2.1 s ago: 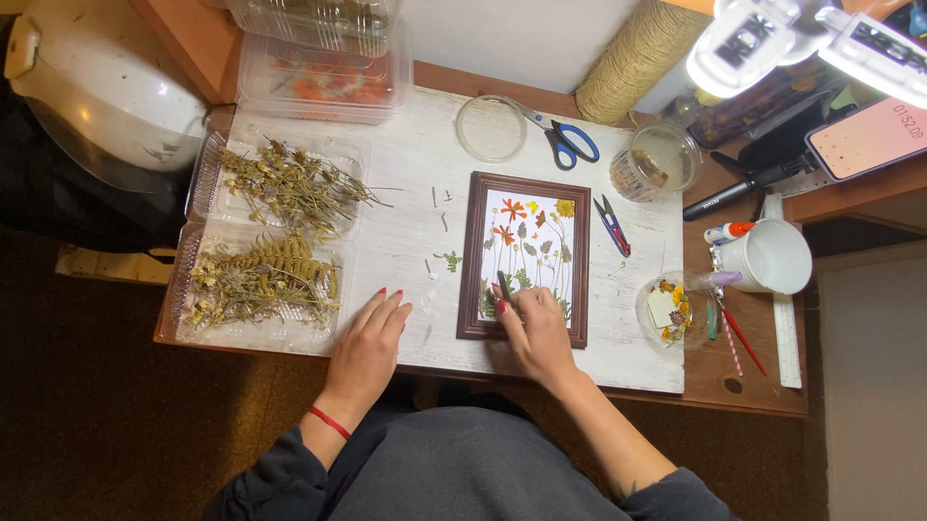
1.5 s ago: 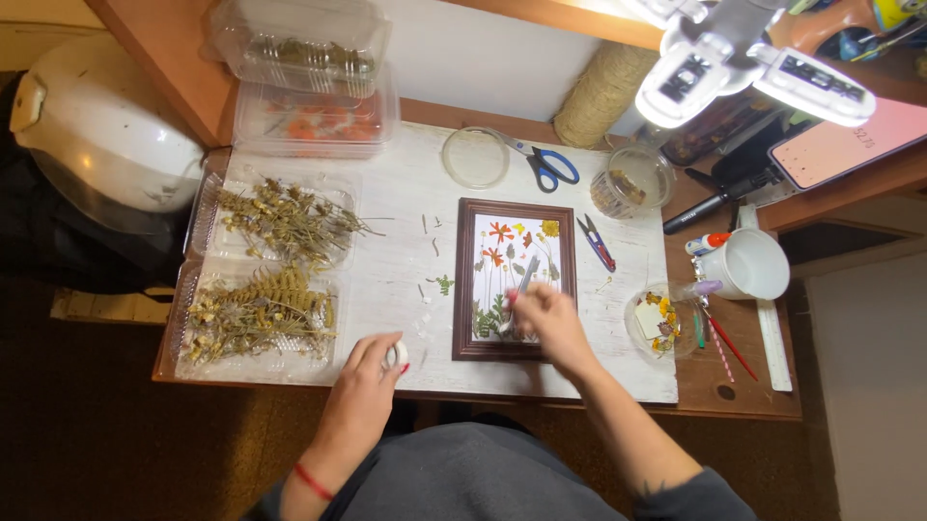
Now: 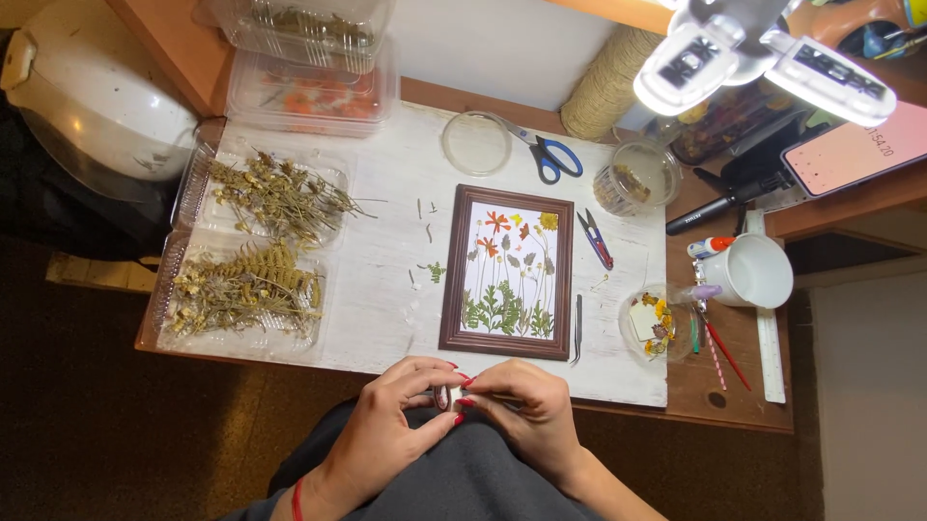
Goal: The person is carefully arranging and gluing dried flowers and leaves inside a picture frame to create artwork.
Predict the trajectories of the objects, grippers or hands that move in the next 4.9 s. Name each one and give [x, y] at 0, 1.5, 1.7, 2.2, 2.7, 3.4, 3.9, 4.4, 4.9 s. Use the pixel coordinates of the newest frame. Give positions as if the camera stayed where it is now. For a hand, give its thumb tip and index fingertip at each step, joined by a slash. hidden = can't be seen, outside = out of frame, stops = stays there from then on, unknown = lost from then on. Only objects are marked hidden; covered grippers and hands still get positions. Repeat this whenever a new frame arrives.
small white tape roll: [448, 397] [452, 391] [452, 390] [447, 390] [443, 389] [443, 389] [444, 389] [433, 367] [419, 354]
left hand: [452, 416]/[463, 380] [457, 408]/[464, 376] [456, 407]/[465, 374] [453, 402]/[460, 372] [448, 402]/[455, 370] [448, 405]/[456, 369] [450, 401]/[457, 367] [436, 380]/[441, 351] [467, 326]/[466, 317]
right hand: [471, 401]/[475, 387] [470, 397]/[473, 388] [471, 394]/[476, 384] [525, 292]/[530, 293] [512, 298]/[514, 305] [513, 300]/[521, 312] [518, 300]/[519, 303] stops

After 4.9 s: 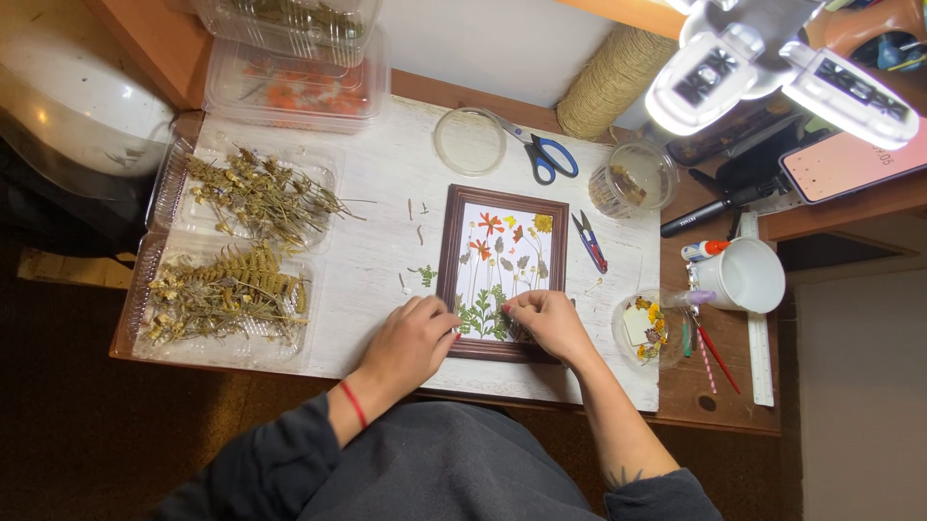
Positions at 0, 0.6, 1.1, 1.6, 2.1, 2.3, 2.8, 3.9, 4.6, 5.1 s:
small white tape roll: [405, 367] [389, 349] stops
left hand: [455, 338]/[455, 328] [487, 325]/[482, 311] [488, 323]/[482, 318] [487, 322]/[481, 318] [482, 307]/[482, 307] [482, 309]/[481, 311] [488, 322]/[485, 311] stops

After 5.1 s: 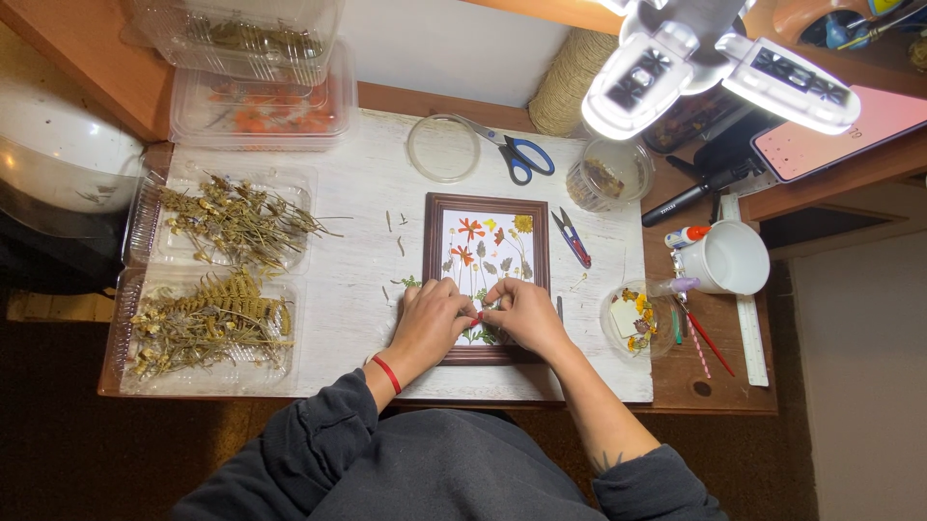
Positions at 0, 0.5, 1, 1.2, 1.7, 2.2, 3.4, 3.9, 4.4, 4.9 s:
left hand: [471, 322]/[470, 318] [457, 311]/[457, 303] [449, 341]/[464, 318] [457, 346]/[465, 319] [463, 352]/[467, 321] [467, 353]/[472, 320] [449, 350]/[442, 304] [388, 374]/[381, 337] [392, 386]/[385, 347] [383, 375]/[378, 340]
right hand: [486, 317]/[493, 305] [501, 307]/[501, 302] [509, 349]/[495, 327] [503, 336]/[491, 311] [503, 310]/[507, 299] [503, 309]/[507, 300] [503, 346]/[492, 337] [498, 343]/[482, 327] [545, 333]/[542, 324] [560, 357]/[565, 352]

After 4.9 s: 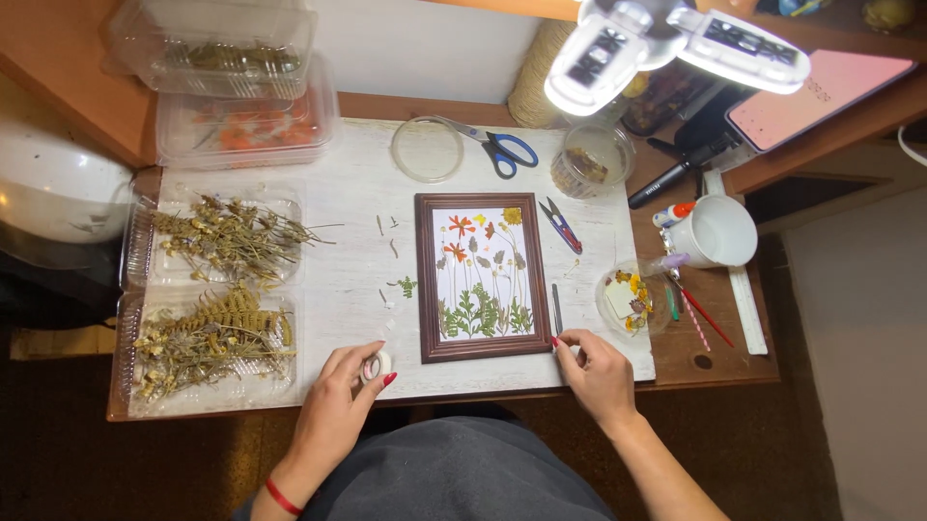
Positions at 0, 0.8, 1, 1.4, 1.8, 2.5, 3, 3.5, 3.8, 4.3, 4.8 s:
small white tape roll: [377, 366] [431, 412] [439, 420] [436, 423] [434, 421] [437, 415] [439, 408] [440, 416] [437, 421] [435, 422] [442, 425]
left hand: [386, 377]/[379, 344] [440, 436]/[435, 393] [446, 444]/[443, 400] [437, 446]/[437, 404] [443, 447]/[446, 400] [444, 438]/[452, 386] [446, 433]/[447, 381] [452, 439]/[454, 386] [450, 441]/[448, 392] [437, 444]/[439, 382] [438, 447]/[445, 398]
right hand: [560, 344]/[565, 338] [529, 366]/[527, 357] [466, 437]/[463, 415] [461, 444]/[455, 434] [453, 439]/[441, 420] [454, 430]/[449, 412] [455, 430]/[462, 414] [458, 423]/[453, 405] [456, 429]/[453, 413] [457, 440]/[455, 421] [454, 449]/[462, 423]

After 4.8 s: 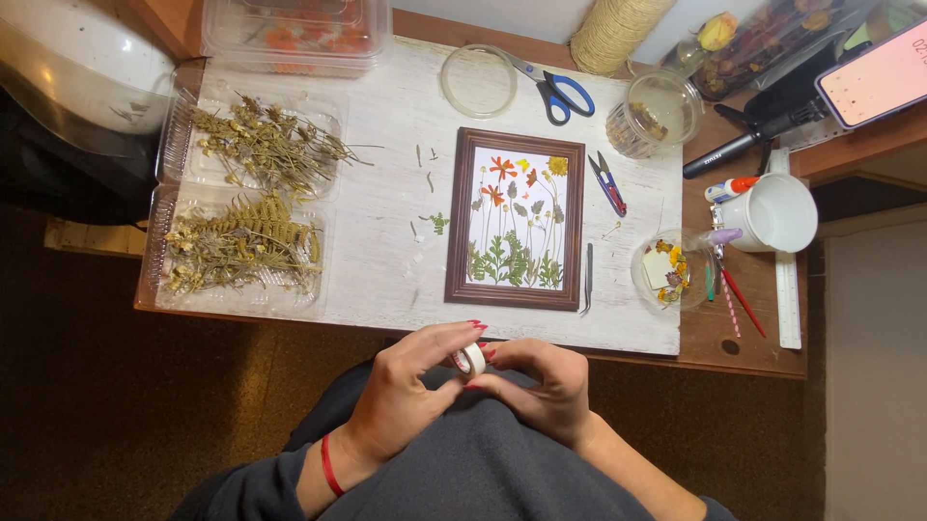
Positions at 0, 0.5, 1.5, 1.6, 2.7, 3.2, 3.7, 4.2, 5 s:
small white tape roll: [469, 357] [474, 353] [472, 330] [474, 336] [465, 341] stops
left hand: [463, 377]/[478, 329] [474, 379]/[475, 326] [466, 354]/[467, 324] [461, 348]/[469, 321] [471, 366]/[475, 325] stops
right hand: [477, 382]/[489, 358] [482, 381]/[520, 367] [491, 339]/[483, 315] [494, 346]/[485, 316] [484, 354]/[483, 337] [487, 357]/[485, 344] [484, 357]/[484, 345] stops

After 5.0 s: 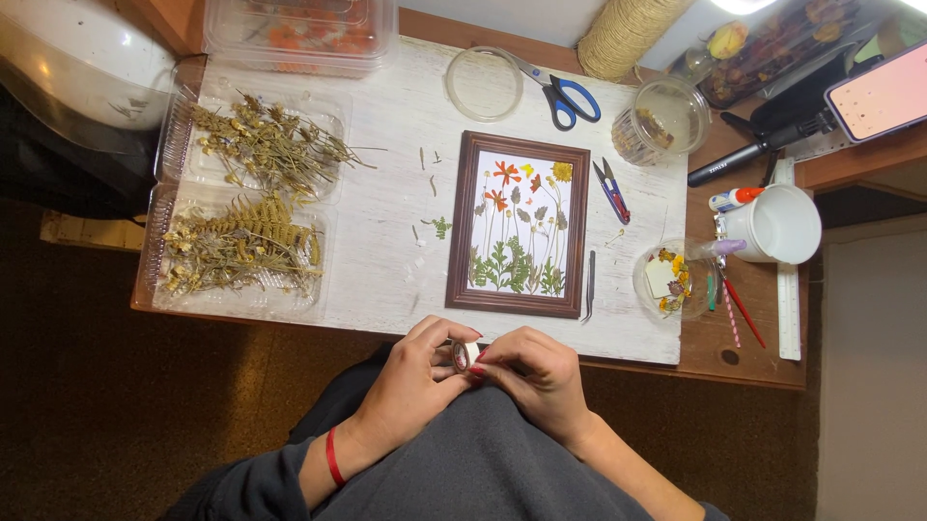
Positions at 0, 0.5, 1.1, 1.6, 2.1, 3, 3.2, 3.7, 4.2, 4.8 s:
red and blue thread snips: [613, 192] [613, 192] [613, 192] [613, 192] [619, 177] [515, 323] [505, 335] [490, 337] [479, 341] [493, 329]
left hand: [477, 375]/[477, 340] [479, 382]/[476, 344] [478, 383]/[483, 354] [475, 380]/[482, 356] [459, 375]/[464, 354] [473, 355]/[478, 329] [471, 356]/[475, 328] [470, 360]/[479, 331] [472, 364]/[482, 337] [466, 353]/[471, 320]
right hand: [479, 370]/[485, 356] [480, 369]/[484, 356] [485, 365]/[494, 357] [610, 238]/[611, 223] [619, 194]/[628, 169] [518, 325]/[490, 308] [510, 337]/[513, 330] [495, 337]/[510, 330] [488, 341]/[501, 331] [494, 338]/[507, 323]

